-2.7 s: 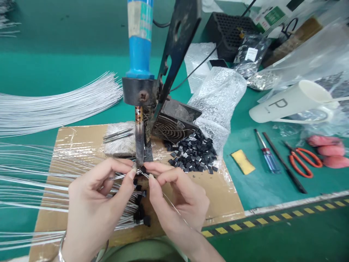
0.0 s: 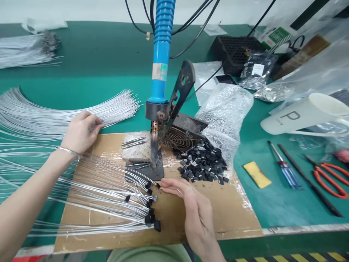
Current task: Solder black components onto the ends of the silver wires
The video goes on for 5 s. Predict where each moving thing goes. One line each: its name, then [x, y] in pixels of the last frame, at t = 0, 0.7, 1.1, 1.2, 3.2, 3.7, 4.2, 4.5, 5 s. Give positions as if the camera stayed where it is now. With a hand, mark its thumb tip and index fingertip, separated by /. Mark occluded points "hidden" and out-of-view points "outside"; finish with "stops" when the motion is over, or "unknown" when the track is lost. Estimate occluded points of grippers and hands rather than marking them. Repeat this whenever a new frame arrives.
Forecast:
thin solder wire: hidden [204, 190] [202, 190] [202, 190] [180, 220] [201, 207] [186, 210] [185, 212] [193, 202]
silver wire pair: hidden hidden hidden hidden [63, 171] [85, 166] [82, 179] [89, 186] [91, 183]
left hand: [101, 118]/[104, 124] [104, 122]/[103, 124] [98, 116]/[99, 117] [106, 119]/[106, 121] [128, 209]/[120, 223] unknown
right hand: [185, 188]/[163, 183] [210, 182]/[187, 182] [207, 182]/[187, 183] [207, 182]/[186, 182] [146, 210]/[150, 221] [176, 195]/[177, 209] [161, 200]/[163, 212] [159, 201]/[160, 212] [182, 182]/[162, 191]

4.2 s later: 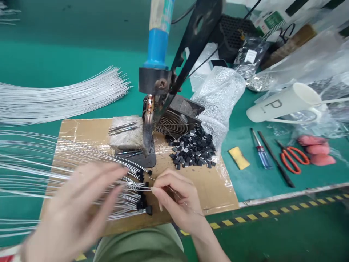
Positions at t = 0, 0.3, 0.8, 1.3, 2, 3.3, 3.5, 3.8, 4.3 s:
thin solder wire: [178, 195] [176, 196] [185, 187] [178, 189] [179, 187] [177, 188] [177, 188] [177, 189] [177, 183]
silver wire pair: [57, 172] [67, 179] [70, 176] stops
left hand: [119, 197]/[138, 177] [142, 191]/[146, 196] [141, 181]/[138, 190] [139, 181]/[138, 188] [141, 185]/[139, 195] [137, 178]/[136, 183] [136, 178]/[135, 183] [136, 179]/[134, 184] [137, 183]/[135, 188]
right hand: [153, 188]/[154, 199] [150, 188]/[151, 199] [174, 169]/[154, 178] [150, 180]/[144, 181] [150, 183]/[149, 187] [154, 176]/[146, 176] [150, 178]/[145, 179] [149, 179]/[147, 182] [150, 181]/[150, 187]

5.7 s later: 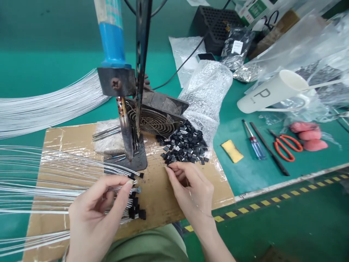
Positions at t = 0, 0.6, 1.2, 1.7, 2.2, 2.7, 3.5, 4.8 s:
thin solder wire: [192, 199] [181, 191] [180, 191] [179, 191] [169, 195] [165, 198] stops
silver wire pair: [57, 192] [59, 192] [62, 192] [62, 191] [54, 190] [51, 182] [51, 177] [47, 176]
small black component: [166, 166] [142, 175] [139, 188] [139, 186] [133, 174] [131, 167] stops
left hand: [124, 185]/[125, 186] [128, 186]/[125, 188] [135, 190]/[134, 195] [136, 187]/[134, 192] [130, 175]/[129, 180] [128, 168]/[128, 174] [124, 166]/[125, 169] [126, 166]/[126, 169]
right hand: [171, 167]/[169, 169] [147, 174]/[141, 176] [138, 182]/[137, 183] [143, 177]/[137, 180] [162, 178]/[160, 189] [146, 178]/[150, 188] [144, 176]/[148, 186] [143, 177]/[146, 187]

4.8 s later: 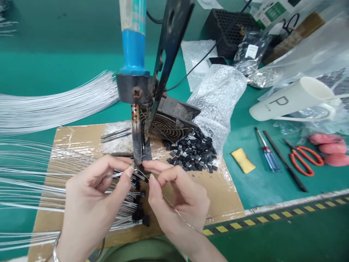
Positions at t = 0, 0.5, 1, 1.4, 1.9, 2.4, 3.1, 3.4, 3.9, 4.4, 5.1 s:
thin solder wire: [172, 207] [173, 207] [172, 207] [171, 207] [170, 208] [169, 209] [167, 210] [166, 211] [166, 211] [167, 210] [225, 175]
left hand: [132, 169]/[133, 173] [132, 170]/[132, 173] [131, 170]/[131, 173] [131, 171]/[132, 175] [130, 170]/[131, 174] [130, 171]/[131, 176] [130, 172]/[131, 177] [130, 173]/[130, 177] [130, 173]/[130, 177] [130, 173]/[131, 177] [78, 150]/[76, 147]
right hand: [150, 182]/[153, 194] [149, 182]/[153, 194] [149, 182]/[152, 193] [148, 181]/[150, 192] [147, 181]/[149, 193] [148, 181]/[148, 192] [148, 178]/[146, 190] [148, 178]/[146, 190] [148, 177]/[145, 189] [147, 180]/[145, 189] [244, 167]/[205, 159]

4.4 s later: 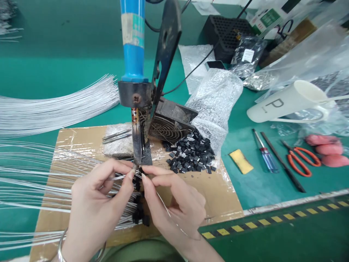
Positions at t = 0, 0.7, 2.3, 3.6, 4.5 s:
thin solder wire: [166, 209] [223, 176] [207, 173] [185, 216] [174, 216]
left hand: [131, 173]/[132, 177] [80, 151]/[79, 148] [73, 114]/[67, 104] [83, 201]/[77, 206] [130, 210]/[131, 192]
right hand: [147, 180]/[145, 188] [242, 167]/[204, 160] [214, 163]/[193, 166] [150, 210]/[157, 223] [146, 204]/[149, 219]

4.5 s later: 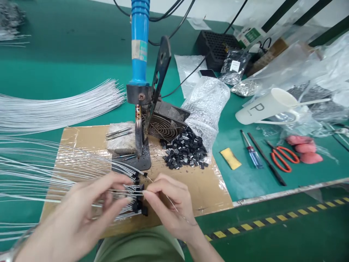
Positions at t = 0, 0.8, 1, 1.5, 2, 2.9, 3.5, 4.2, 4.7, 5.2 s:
thin solder wire: [171, 202] [173, 186] [171, 188] [171, 187] [172, 186] [171, 183] [170, 184] [167, 184] [168, 183] [166, 187]
silver wire pair: [57, 186] [68, 177] [70, 175] [71, 176] [72, 174] [71, 172] [69, 172] [71, 172] [70, 174] [73, 173]
left hand: [131, 199]/[132, 185] [135, 179]/[131, 188] [135, 179]/[132, 186] [135, 180]/[134, 188] [138, 182]/[136, 191] [134, 181]/[134, 190] [133, 179]/[132, 187] [133, 180]/[132, 183] [130, 179]/[129, 183] [130, 181]/[130, 186]
right hand: [146, 192]/[148, 205] [165, 169]/[148, 179] [146, 175]/[137, 181] [143, 179]/[142, 183] [141, 184]/[144, 184] [146, 179]/[143, 183] [146, 174]/[143, 181] [145, 174]/[143, 182] [147, 171]/[140, 174] [141, 179]/[138, 181]

